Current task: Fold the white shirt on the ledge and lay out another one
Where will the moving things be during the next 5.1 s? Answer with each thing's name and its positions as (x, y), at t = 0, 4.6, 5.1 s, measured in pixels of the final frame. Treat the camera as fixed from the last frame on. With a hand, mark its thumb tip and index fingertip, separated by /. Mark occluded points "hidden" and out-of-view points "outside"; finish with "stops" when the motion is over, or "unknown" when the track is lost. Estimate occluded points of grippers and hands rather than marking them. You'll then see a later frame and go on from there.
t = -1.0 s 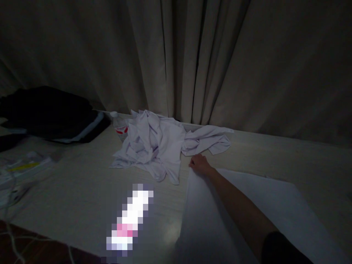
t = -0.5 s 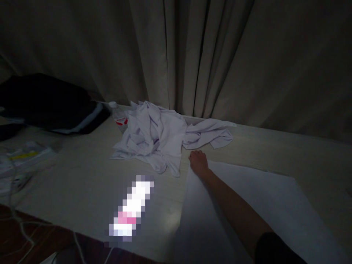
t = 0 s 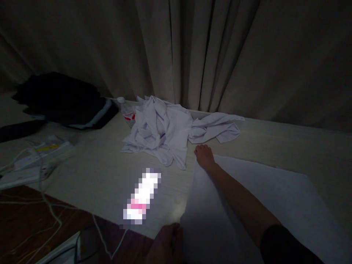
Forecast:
white shirt: (261, 202) (270, 207) (253, 186)

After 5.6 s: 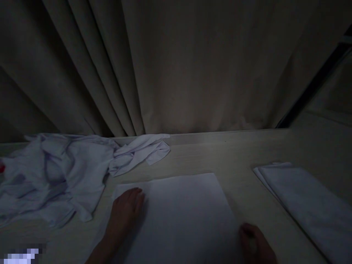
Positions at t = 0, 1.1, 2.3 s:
white shirt: (173, 224) (162, 219) (164, 223)
left hand: (143, 194)/(143, 190) (152, 184)/(154, 181) (139, 188)/(139, 183)

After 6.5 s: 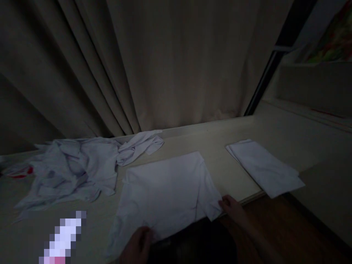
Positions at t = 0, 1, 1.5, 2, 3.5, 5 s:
white shirt: (162, 198) (165, 195) (165, 198) (173, 197) (169, 197) (168, 189)
right hand: (220, 201)/(221, 203) (227, 205)/(226, 205) (225, 204)/(221, 203) (203, 163)/(204, 162) (199, 161)/(202, 161) (128, 187)/(127, 184)

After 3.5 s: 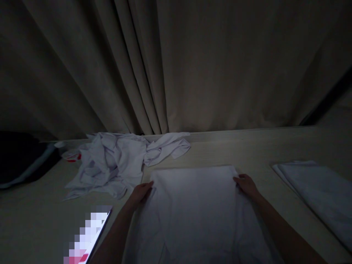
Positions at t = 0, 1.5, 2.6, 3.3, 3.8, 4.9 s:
white shirt: (195, 216) (194, 204) (188, 208) (190, 206) (190, 209) (195, 230)
left hand: (154, 180)/(151, 189) (145, 190)/(146, 182) (150, 181)/(150, 186) (148, 180)/(147, 185) (158, 188)/(154, 178) outside
right hand: (234, 176)/(237, 177) (153, 190)/(152, 187) (188, 186)/(185, 182) (231, 183)/(232, 178) (223, 181)/(225, 172) (261, 240)/(262, 241)

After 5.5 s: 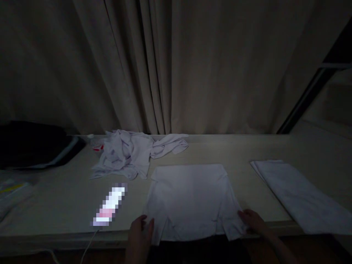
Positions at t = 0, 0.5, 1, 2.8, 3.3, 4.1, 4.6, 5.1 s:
white shirt: (191, 203) (191, 203) (190, 204) (165, 200) (166, 199) (185, 191) (184, 195) (184, 192)
right hand: (239, 210)/(242, 218) (232, 177)/(233, 184) unknown

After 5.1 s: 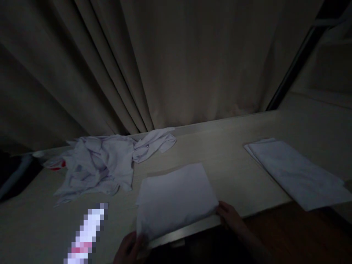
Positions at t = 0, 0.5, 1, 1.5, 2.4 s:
white shirt: (176, 199) (177, 206) (182, 213) (181, 217) (173, 216)
left hand: (142, 237)/(141, 234) (134, 238)/(139, 240) (137, 256)/(140, 255) (136, 253)/(134, 252) (124, 236)/(123, 244)
right hand: (216, 206)/(213, 204) (221, 205)/(221, 208) (226, 220)/(226, 221) (226, 228)/(227, 228) (161, 188)/(163, 189)

